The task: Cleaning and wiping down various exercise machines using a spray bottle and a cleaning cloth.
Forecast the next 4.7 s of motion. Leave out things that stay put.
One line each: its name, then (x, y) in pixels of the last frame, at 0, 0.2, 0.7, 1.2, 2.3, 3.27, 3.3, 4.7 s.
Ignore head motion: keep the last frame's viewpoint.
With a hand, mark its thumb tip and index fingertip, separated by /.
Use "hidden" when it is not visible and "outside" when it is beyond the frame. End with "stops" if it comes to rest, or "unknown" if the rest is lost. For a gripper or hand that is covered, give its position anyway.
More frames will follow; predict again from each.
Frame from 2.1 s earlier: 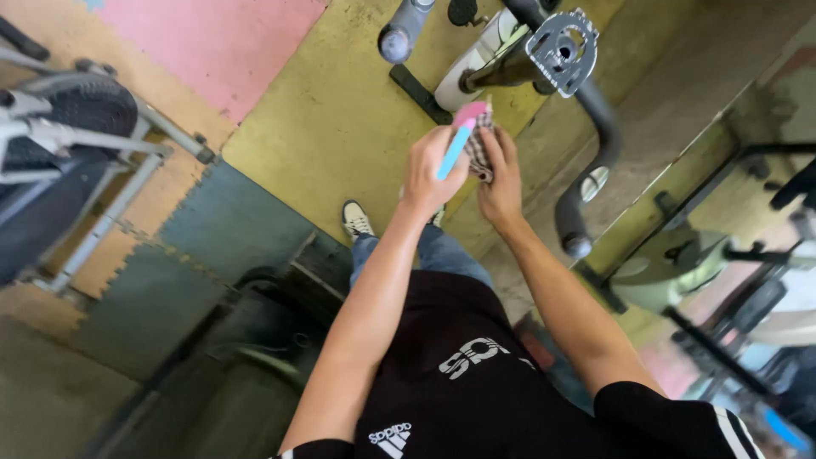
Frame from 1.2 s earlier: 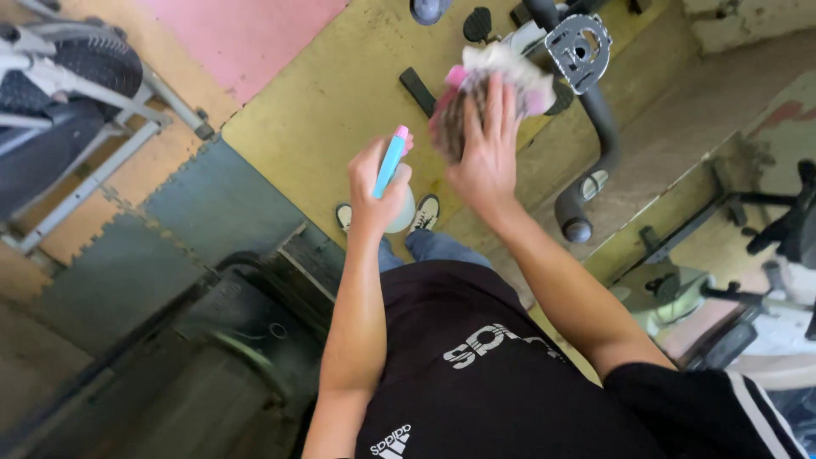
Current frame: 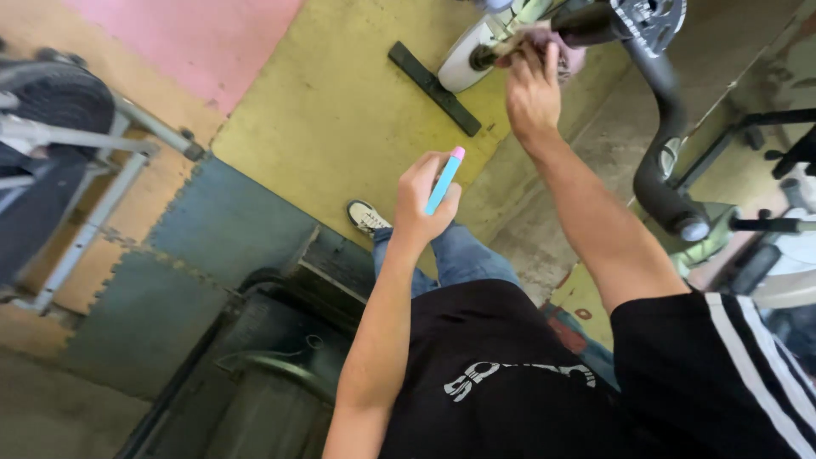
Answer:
spray bottle with blue and pink head: (441, 189) (420, 184) (384, 161) (386, 137) (417, 105) (432, 103) stops
pink checkered cleaning cloth: (546, 51) (539, 60) (525, 40) (503, 46) (448, 70) (478, 91) (480, 87) (456, 113)
left hand: (449, 183)/(456, 154) (425, 180)/(429, 153) (394, 152)/(393, 135) (394, 130)/(392, 115) (421, 101)/(419, 91) (438, 99)/(435, 90) stops
right hand: (512, 79)/(515, 59) (512, 90)/(512, 63) (500, 46)/(508, 35) (492, 51)/(489, 40) (443, 87)/(441, 75) (489, 76)/(482, 72) (493, 72)/(484, 68) (453, 129)/(455, 106)

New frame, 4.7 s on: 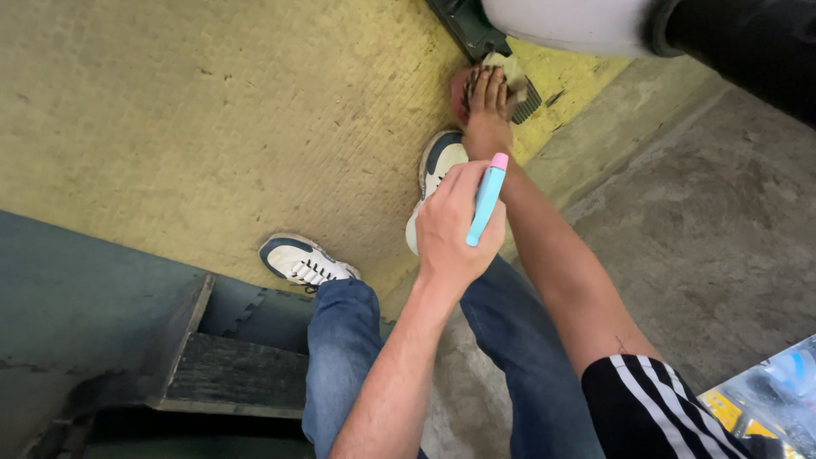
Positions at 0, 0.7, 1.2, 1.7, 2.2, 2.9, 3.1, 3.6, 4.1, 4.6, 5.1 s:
spray bottle with blue and pink head: (472, 209) (372, 252) outside outside hidden hidden hidden hidden hidden hidden outside
pink checkered cleaning cloth: (487, 88) (419, 128) (196, 262) outside hidden hidden hidden hidden hidden hidden hidden
left hand: (493, 198)/(492, 165) (383, 245)/(367, 213) (113, 458)/(76, 433) unknown
right hand: (474, 123)/(488, 73) (424, 144)/(403, 121) (254, 286)/(175, 256) outside unknown

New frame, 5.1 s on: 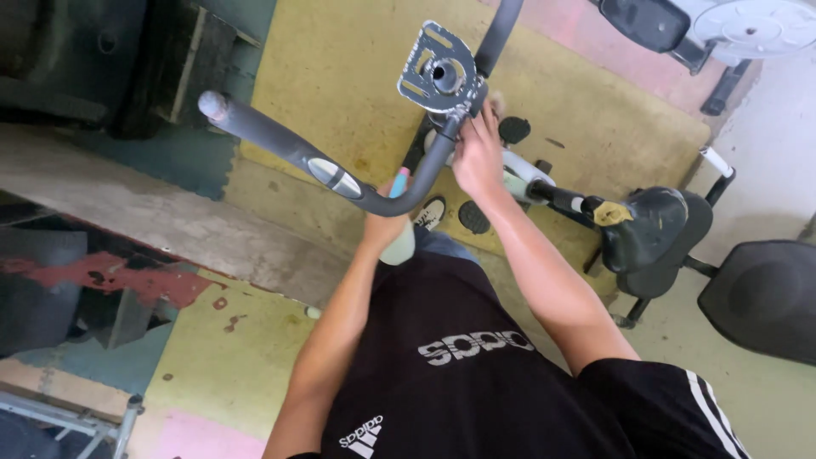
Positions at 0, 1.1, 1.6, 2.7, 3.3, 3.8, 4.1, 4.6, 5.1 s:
spray bottle with blue and pink head: (398, 223) (396, 234) (456, 218) (422, 224) (430, 229) (440, 229) (427, 219) (420, 212) (420, 208)
pink checkered cleaning cloth: (485, 117) hidden (473, 134) (445, 125) (444, 137) (446, 141) (445, 146) (439, 152) (441, 152)
left hand: (412, 191)/(410, 180) (425, 196)/(426, 177) (463, 201)/(459, 182) (428, 218)/(420, 203) (433, 225)/(422, 217) (441, 220)/(433, 213) (429, 212)/(420, 203) (421, 205)/(411, 198) (421, 200)/(413, 195)
right hand: (466, 141)/(462, 122) (439, 135)/(441, 120) (490, 154)/(463, 135) (449, 138)/(438, 131) (446, 153)/(433, 137) (443, 157)/(435, 146) (444, 163)/(428, 152) (445, 168)/(431, 158) (456, 172)/(447, 163)

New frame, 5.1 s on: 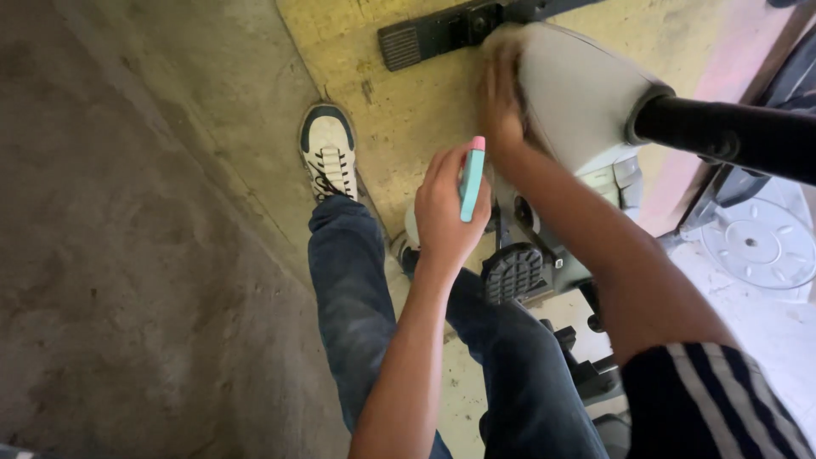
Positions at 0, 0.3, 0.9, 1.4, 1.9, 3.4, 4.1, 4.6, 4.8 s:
spray bottle with blue and pink head: (460, 190) (460, 198) (468, 214) (481, 254) (470, 370) (463, 341) (467, 347) (475, 361) (470, 359)
pink checkered cleaning cloth: (507, 70) (547, 109) (568, 126) (551, 155) (607, 238) (567, 271) (529, 288) (539, 289) (540, 280)
left hand: (479, 175)/(473, 146) (483, 187)/(476, 157) (488, 207)/(484, 180) (495, 245)/(495, 214) (503, 360)/(500, 348) (471, 325)/(476, 270) (472, 329)/(471, 276) (482, 346)/(473, 276) (479, 349)/(475, 281)
right hand: (494, 131)/(492, 98) (521, 162)/(516, 136) (530, 167)/(524, 141) (529, 194)/(526, 178) (578, 253)/(552, 240) (540, 284)/(541, 268) (512, 322)/(507, 297) (504, 330)/(504, 298) (510, 287)/(514, 257)

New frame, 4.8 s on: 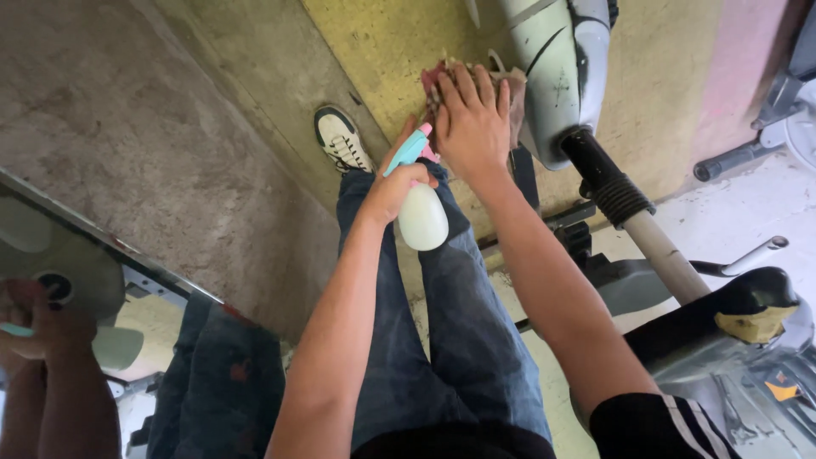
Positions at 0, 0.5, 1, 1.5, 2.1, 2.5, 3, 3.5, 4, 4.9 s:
spray bottle with blue and pink head: (420, 195) (417, 198) (418, 195) (421, 195) (421, 190) (422, 178) (420, 181) (413, 183) (404, 185) (411, 186)
pink checkered cleaning cloth: (474, 99) (473, 91) (473, 89) (453, 73) (477, 159) (531, 117) (494, 88) (494, 114) (496, 131) (461, 160)
left hand: (422, 177)/(421, 120) (425, 182)/(419, 122) (426, 179)/(415, 119) (431, 178)/(437, 130) (426, 168)/(436, 148) (440, 176)/(451, 138) (437, 183)/(448, 147) (430, 174)/(440, 138) (425, 172)/(442, 136) (428, 169)/(444, 131)
right hand: (444, 109)/(444, 76) (457, 97)/(461, 70) (444, 80)/(457, 80) (442, 51)/(452, 64) (457, 186)/(455, 155) (546, 124)/(533, 121) (437, 98)/(457, 100) (459, 143)/(460, 118) (479, 134)/(498, 123) (465, 152)/(464, 155)

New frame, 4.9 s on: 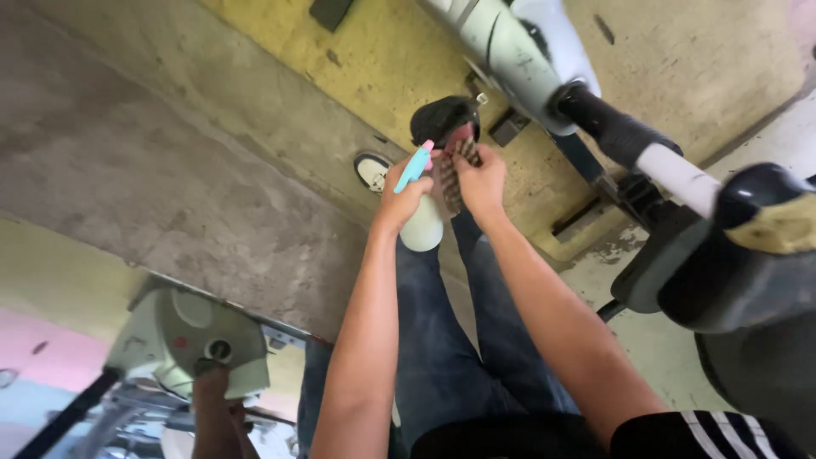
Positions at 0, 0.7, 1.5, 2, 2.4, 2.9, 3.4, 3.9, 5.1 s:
spray bottle with blue and pink head: (418, 200) (439, 254) hidden hidden hidden hidden hidden hidden hidden
pink checkered cleaning cloth: (458, 163) (538, 226) outside hidden hidden hidden hidden hidden hidden
left hand: (426, 181)/(432, 145) (452, 222)/(441, 186) unknown
right hand: (458, 155)/(460, 158) (541, 211)/(524, 174) unknown

